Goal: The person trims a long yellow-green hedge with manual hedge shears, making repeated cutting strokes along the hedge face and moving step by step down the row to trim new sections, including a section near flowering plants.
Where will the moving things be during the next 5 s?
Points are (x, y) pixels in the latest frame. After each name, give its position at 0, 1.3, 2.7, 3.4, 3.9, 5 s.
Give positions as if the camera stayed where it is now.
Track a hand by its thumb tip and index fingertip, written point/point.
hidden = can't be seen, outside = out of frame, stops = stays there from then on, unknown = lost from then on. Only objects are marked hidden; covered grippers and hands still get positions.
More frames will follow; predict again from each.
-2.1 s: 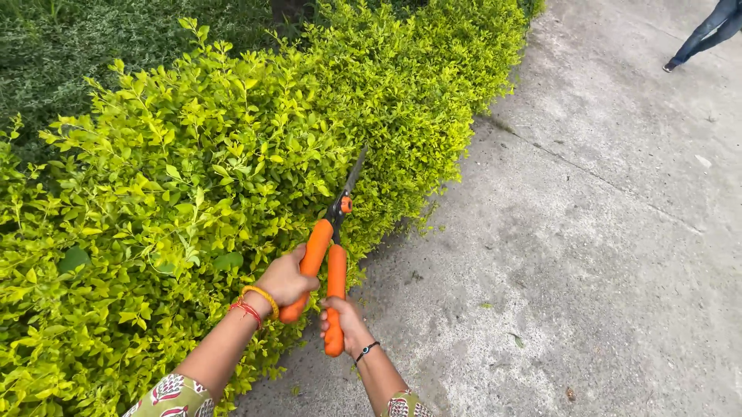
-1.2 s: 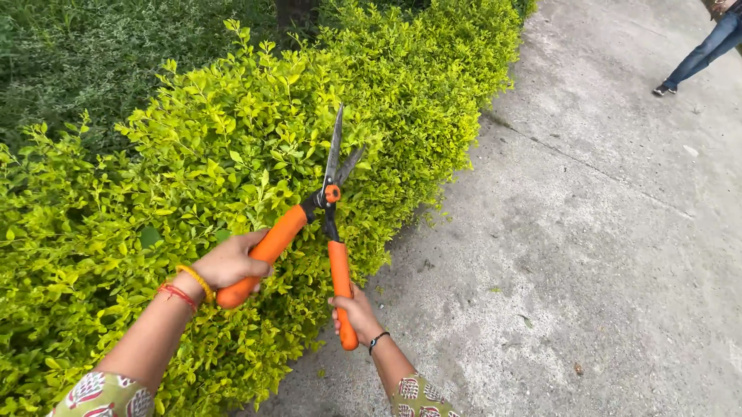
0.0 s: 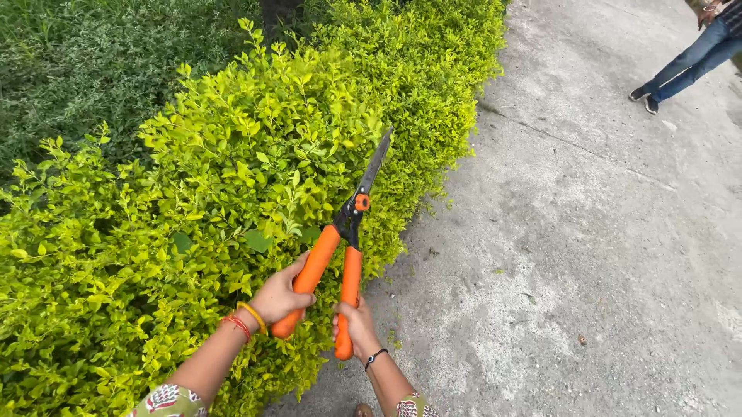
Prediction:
orange-handled hedge shears: (358, 205) (319, 217) (296, 240) (222, 311) (216, 311) outside
left hand: (314, 299)/(310, 251) (248, 309)/(250, 262) (259, 354)/(250, 308) outside/(161, 395) outside/(146, 375) outside
right hand: (336, 307)/(344, 296) (336, 325)/(342, 311) (305, 346)/(313, 335) (286, 411)/(292, 394) (264, 416)/(273, 401) outside

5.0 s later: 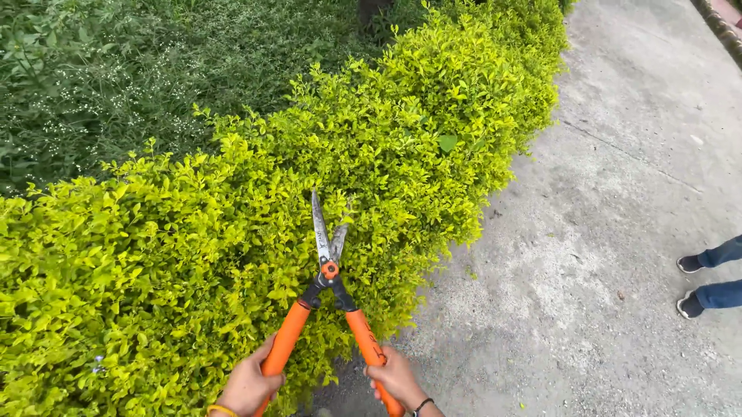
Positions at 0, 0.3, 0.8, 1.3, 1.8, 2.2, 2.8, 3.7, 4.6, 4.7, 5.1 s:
orange-handled hedge shears: (329, 271) (338, 252) (313, 278) (316, 273) (289, 307) (302, 297) (304, 290) (338, 329) (373, 316) (383, 334) (387, 314)
left hand: (288, 376)/(280, 333) (296, 363)/(286, 316) (284, 381)/(273, 340) (285, 373)/(279, 330) outside/(220, 376) (240, 394)/(246, 349) (212, 379)/(232, 330) (235, 412)/(260, 359) (295, 373)/(313, 328) (290, 360)/(318, 324) (312, 355)/(330, 321)
right hand: (362, 371)/(367, 361) (341, 361)/(349, 350) (325, 381)/(332, 370) (327, 368)/(336, 359) outside/(322, 406) (297, 401)/(306, 394) (316, 404)/(323, 393) outside (315, 414)/(329, 404) outside (351, 416)/(360, 406)

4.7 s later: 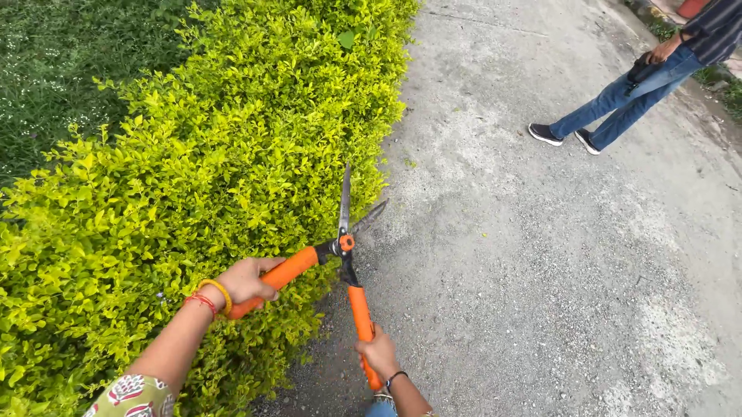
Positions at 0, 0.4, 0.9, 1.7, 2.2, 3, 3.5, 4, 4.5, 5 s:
orange-handled hedge shears: (345, 244) (342, 230) (351, 221) (340, 197) (346, 201) (369, 233) (353, 227) (367, 246) (349, 235) (351, 265)
left hand: (277, 296)/(286, 261) (293, 289)/(296, 258) (312, 289)/(309, 252) (328, 276)/(311, 242) (326, 255)/(318, 225) (340, 273)/(338, 266) (351, 296)/(333, 274) (350, 283)/(345, 276) (351, 302)/(335, 281) (352, 315)/(333, 295)
right hand: (355, 346)/(362, 326) (347, 322)/(351, 313) (335, 307)/(343, 298) (351, 282)/(354, 274) (362, 286)/(364, 278) (384, 321)/(384, 310) (339, 312)/(339, 316) (365, 338)/(366, 332) (339, 320)/(336, 325) (344, 352)/(343, 348)

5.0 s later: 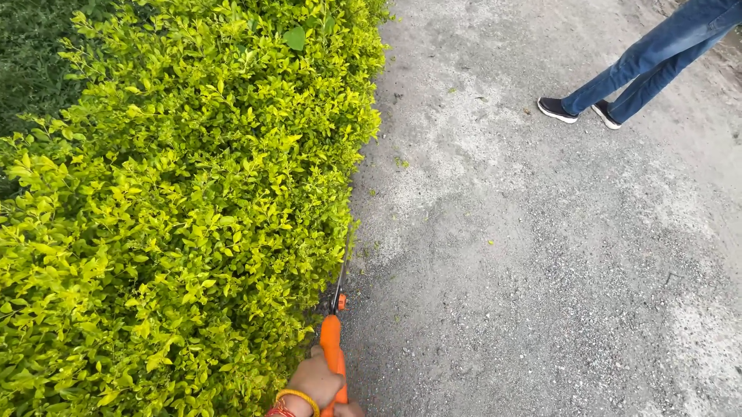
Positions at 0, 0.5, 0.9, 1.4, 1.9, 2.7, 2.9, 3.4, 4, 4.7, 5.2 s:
orange-handled hedge shears: (337, 302) (350, 294) (351, 267) (360, 250) (346, 194) (363, 164) (366, 176) (371, 184) (377, 179) (371, 169) (380, 181)
left hand: (336, 378)/(315, 351) (340, 350)/(333, 336) (352, 356)/(328, 323) (340, 302)/(338, 294) (340, 268)/(324, 242) (370, 227)/(351, 204) (367, 233)/(347, 211) (367, 214)/(362, 213) (377, 202)/(367, 197) (383, 219)/(362, 193) (376, 206)/(369, 202)
right hand: (340, 399)/(339, 392) (332, 393)/(332, 395) (346, 358)/(346, 356) (368, 349)/(370, 344) (341, 284)/(344, 283) (360, 247)/(362, 252) (361, 253)/(363, 258) (378, 272)/(380, 271) (377, 263)/(379, 263) (373, 244)/(369, 249) (385, 265)/(385, 261)

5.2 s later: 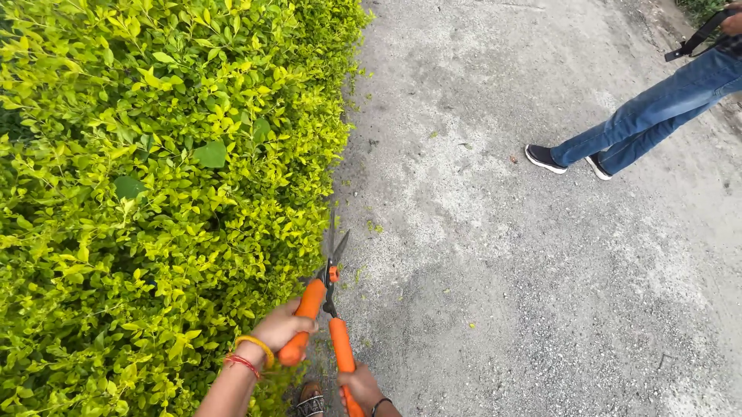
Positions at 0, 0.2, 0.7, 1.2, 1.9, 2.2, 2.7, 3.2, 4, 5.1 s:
orange-handled hedge shears: (330, 275) (325, 286) (313, 268) (314, 271) (333, 276) (316, 250) (318, 221) (329, 196) (281, 158) (259, 65)
left hand: (317, 333)/(311, 314) (313, 351)/(313, 328) (314, 364)/(292, 321) (318, 370)/(293, 324) (310, 338)/(310, 306) (314, 357)/(291, 306) (321, 313)/(301, 265) (308, 257)/(300, 220) (283, 257)/(251, 241) (235, 181)/(216, 155)
right hand: (335, 380)/(336, 370) (338, 391)/(340, 382) (316, 373)/(315, 370) (319, 375)/(320, 369) (342, 383)/(342, 371) (325, 353)/(326, 345) (321, 321)/(321, 317) (353, 281)/(352, 272) (345, 231)/(347, 226) (335, 159)/(334, 150)

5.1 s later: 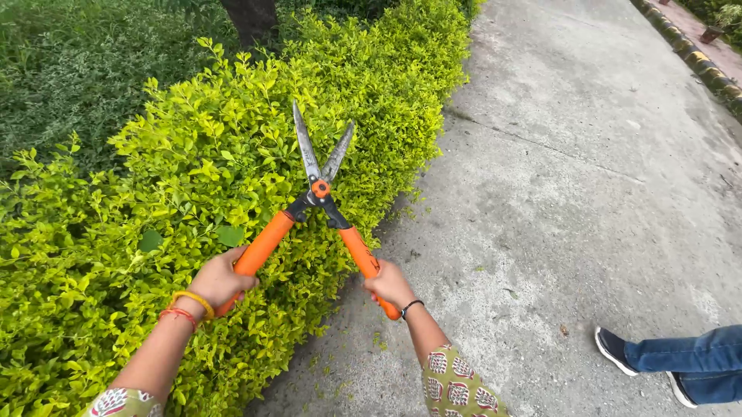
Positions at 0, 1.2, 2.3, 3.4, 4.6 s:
orange-handled hedge shears: (320, 190) (267, 228) (219, 206) (205, 165) (212, 209)
left hand: (259, 283)/(257, 254) (230, 353)/(217, 317) (229, 314)/(226, 291) (214, 263)/(215, 249) (220, 304)/(222, 291)
right hand: (360, 283)/(364, 273) (346, 299)/(348, 287) (276, 280)/(285, 270) (243, 239)/(251, 226) (261, 254)/(268, 250)

